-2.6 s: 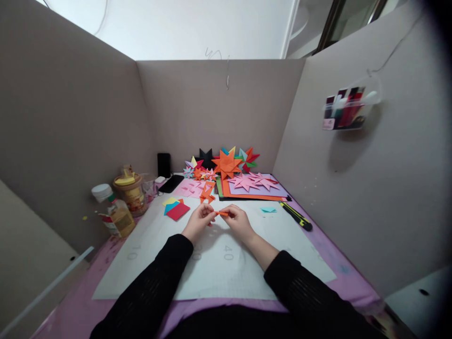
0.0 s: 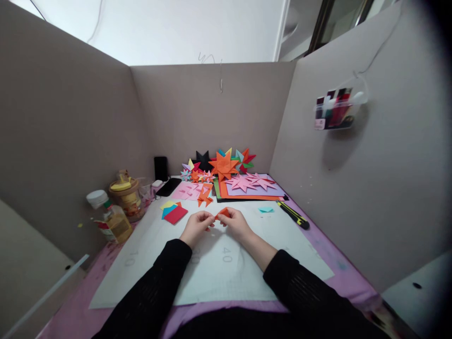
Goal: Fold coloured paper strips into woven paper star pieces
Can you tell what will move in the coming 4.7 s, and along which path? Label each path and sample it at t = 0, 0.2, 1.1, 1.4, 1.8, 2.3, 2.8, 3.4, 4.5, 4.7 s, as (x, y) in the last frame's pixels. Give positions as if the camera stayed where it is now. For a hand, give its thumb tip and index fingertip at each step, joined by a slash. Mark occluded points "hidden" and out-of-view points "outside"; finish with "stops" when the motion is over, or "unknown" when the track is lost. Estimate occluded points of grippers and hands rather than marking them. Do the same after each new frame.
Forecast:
small orange folded paper piece: (223, 214) (218, 218) (221, 214) (222, 215) (222, 214) (222, 213) (223, 217) (217, 210) (215, 221) (217, 219)
right hand: (219, 215)/(220, 218) (221, 212)/(220, 217) (218, 216)/(218, 219) (217, 218)/(219, 221) (219, 216)/(220, 219) (219, 216)/(220, 218) (228, 207)/(233, 203) (220, 213)/(222, 216) (219, 222)/(217, 219) (221, 222)/(219, 218)

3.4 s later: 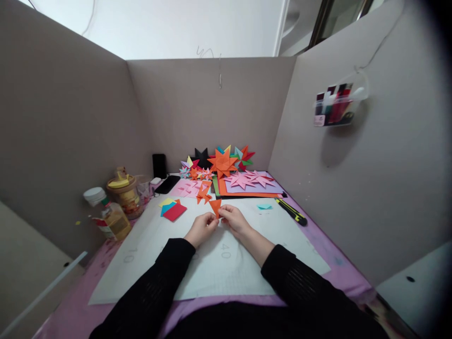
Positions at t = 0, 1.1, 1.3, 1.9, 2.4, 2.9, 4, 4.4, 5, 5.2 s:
small orange folded paper piece: (215, 207) (214, 218) (215, 216) (215, 215) (216, 215) (216, 210) (219, 207) (215, 210) stops
left hand: (218, 220)/(216, 224) (211, 214)/(209, 210) (212, 214)/(215, 211) (213, 219)/(216, 212) (213, 218)/(216, 212) (212, 215)/(213, 213) (212, 212)/(207, 205) (215, 214)/(214, 209) (215, 213)/(215, 215) (215, 214)/(215, 218)
right hand: (218, 210)/(221, 213) (218, 219)/(216, 215) (220, 219)/(218, 214) (219, 216)/(220, 210) (219, 216)/(220, 212) (219, 214)/(220, 211) (222, 207)/(229, 206) (219, 211)/(225, 208) (219, 212)/(223, 203) (217, 213)/(222, 203)

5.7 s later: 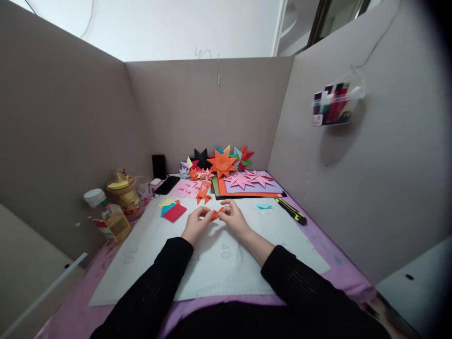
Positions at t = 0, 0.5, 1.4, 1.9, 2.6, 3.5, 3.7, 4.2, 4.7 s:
right hand: (220, 213)/(222, 205) (218, 215)/(222, 206) (223, 213)/(222, 204) (221, 211)/(219, 207) (219, 210)/(218, 215) stops

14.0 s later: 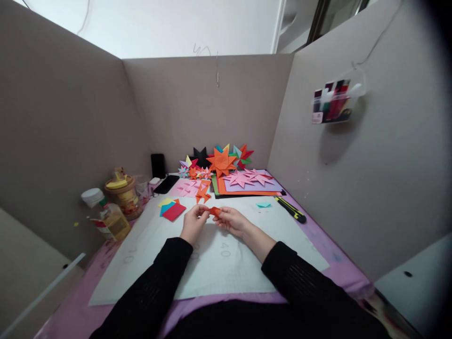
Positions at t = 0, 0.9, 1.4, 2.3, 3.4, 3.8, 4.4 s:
left hand: (209, 211)/(208, 211) (212, 214)/(213, 215) (213, 216)/(216, 215) (215, 216)/(214, 214) (215, 215)/(215, 217) (213, 213)/(214, 216) (211, 211)/(211, 218)

